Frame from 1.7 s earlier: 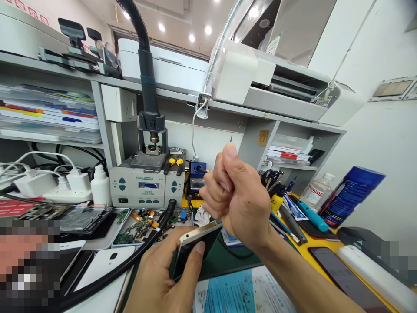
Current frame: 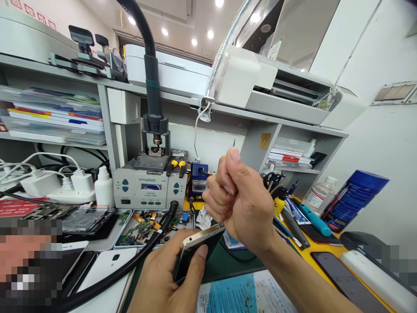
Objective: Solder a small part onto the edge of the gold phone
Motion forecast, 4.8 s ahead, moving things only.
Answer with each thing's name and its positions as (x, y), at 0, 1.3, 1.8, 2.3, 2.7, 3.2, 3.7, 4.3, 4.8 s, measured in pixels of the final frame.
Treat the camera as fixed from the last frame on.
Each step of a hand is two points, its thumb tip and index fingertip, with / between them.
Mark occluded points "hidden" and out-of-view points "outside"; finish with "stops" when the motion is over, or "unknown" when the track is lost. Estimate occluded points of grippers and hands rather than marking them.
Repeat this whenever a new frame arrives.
left hand: (205, 248)/(207, 243) (190, 234)/(208, 243) (193, 235)/(209, 234) (188, 236)/(196, 224) (185, 240)/(192, 224) (184, 239)/(195, 227) (187, 239)/(198, 227) (184, 239)/(195, 228) (182, 238)/(193, 227)
right hand: (223, 147)/(238, 193) (223, 148)/(236, 191) (224, 146)/(236, 190) (240, 142)/(240, 187) (238, 142)/(237, 186) (239, 141)/(238, 187) (231, 145)/(238, 194) (238, 139)/(239, 185) (231, 143)/(235, 187)

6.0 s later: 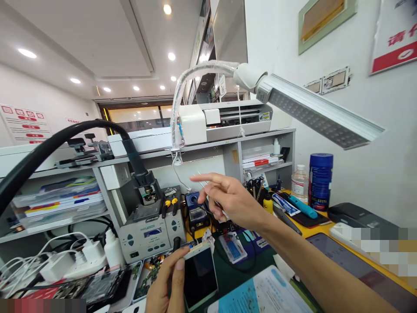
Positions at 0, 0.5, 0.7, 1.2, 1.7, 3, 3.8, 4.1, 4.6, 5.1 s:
gold phone: (199, 276) (200, 275) (199, 274) (197, 273) (196, 274) (195, 275) (195, 274) (195, 272) (198, 275) (201, 287)
metal tweezers: (214, 200) (244, 204) (237, 215) (223, 218) (219, 218) (229, 219) (228, 227) (233, 232) stops
left hand: (180, 257)/(185, 251) (182, 257)/(186, 248) (182, 258)/(186, 249) (181, 260)/(186, 249) (182, 260)/(188, 249) (183, 269)/(180, 250) (187, 274)/(187, 258) (188, 274)/(189, 257) (199, 277)/(196, 261) (211, 294)/(196, 271)
right hand: (204, 190)/(189, 179) (230, 217)/(222, 215) (223, 218)/(219, 227) (207, 222)/(211, 240) (204, 223)/(210, 238) (216, 218)/(218, 230) (212, 225)/(211, 230) (213, 227)/(211, 226) (211, 227)/(207, 229) (210, 231)/(205, 233)

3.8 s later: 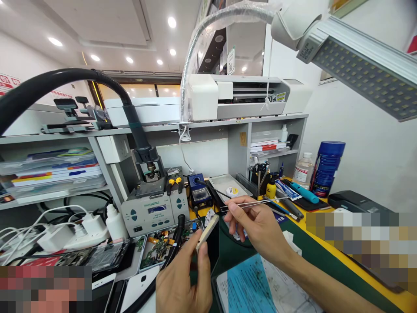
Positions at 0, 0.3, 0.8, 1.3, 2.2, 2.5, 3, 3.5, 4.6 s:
gold phone: (209, 248) (209, 246) (212, 249) (215, 260) (196, 259) (197, 261) (198, 259) (201, 262) (195, 255)
metal tweezers: (253, 203) (257, 207) (255, 207) (258, 209) (273, 218) (271, 221) (276, 226) (276, 226) hidden
left hand: (201, 248)/(200, 233) (201, 248)/(201, 232) (214, 251)/(209, 236) (228, 267)/(208, 245) (206, 264)/(187, 228) (208, 263)/(188, 228) (209, 265)/(190, 228) (212, 266)/(193, 228) (207, 255)/(189, 226)
right hand: (229, 202)/(224, 208) (229, 204)/(223, 203) (227, 204)/(220, 207) (227, 207)/(219, 210) (275, 219)/(263, 217) (275, 224)/(262, 219) (261, 202)/(259, 204) (256, 197)/(254, 202) unknown

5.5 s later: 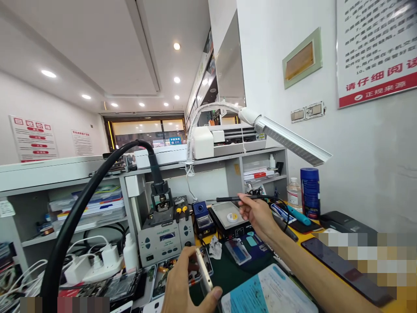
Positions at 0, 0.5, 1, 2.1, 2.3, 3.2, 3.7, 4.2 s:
black soldering iron: (238, 198) (242, 213) (243, 215) (227, 218) (219, 219) (217, 215) (216, 213) (214, 204)
right hand: (239, 195)/(240, 197) (243, 205)/(244, 210) (243, 208)/(245, 214) (218, 222)/(218, 219) (212, 227)/(212, 219) unknown

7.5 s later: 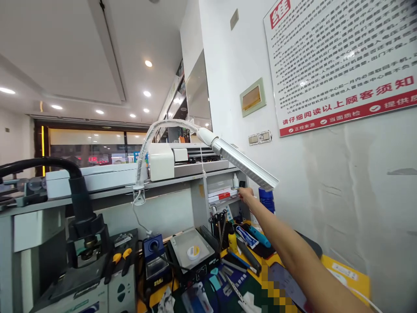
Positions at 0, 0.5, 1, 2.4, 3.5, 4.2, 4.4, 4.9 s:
solder wire spool with blue and yellow label: hidden hidden (232, 192) outside outside outside outside outside

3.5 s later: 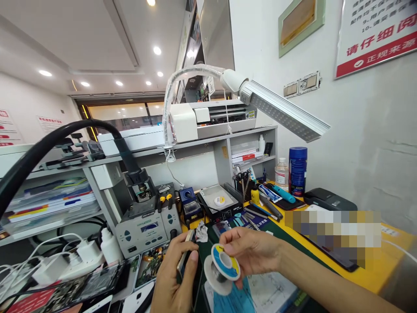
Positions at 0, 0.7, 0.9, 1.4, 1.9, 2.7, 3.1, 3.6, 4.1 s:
gold phone: (185, 256) (187, 265) (186, 266) (179, 266) (187, 268) (190, 268) (193, 269) (205, 240) (212, 239)
solder wire spool with blue and yellow label: (222, 269) (206, 250) (206, 252) (197, 251) (207, 250) (218, 217) (219, 221) (224, 217) (222, 205)
left hand: (195, 252)/(198, 252) (205, 253)/(203, 239) (204, 252)/(202, 240) (196, 249)/(193, 239) (206, 258)/(202, 241) (192, 255)/(181, 228) (200, 271)/(188, 234) (214, 240)/(197, 213) (220, 239)/(206, 215)
right hand: (227, 249)/(226, 250) (216, 260)/(216, 241) (217, 235)/(216, 241) (223, 229)/(225, 238) (214, 264)/(209, 242) (222, 218)/(220, 215) (222, 221)/(222, 221) (226, 216)/(227, 217) (229, 208)/(219, 202)

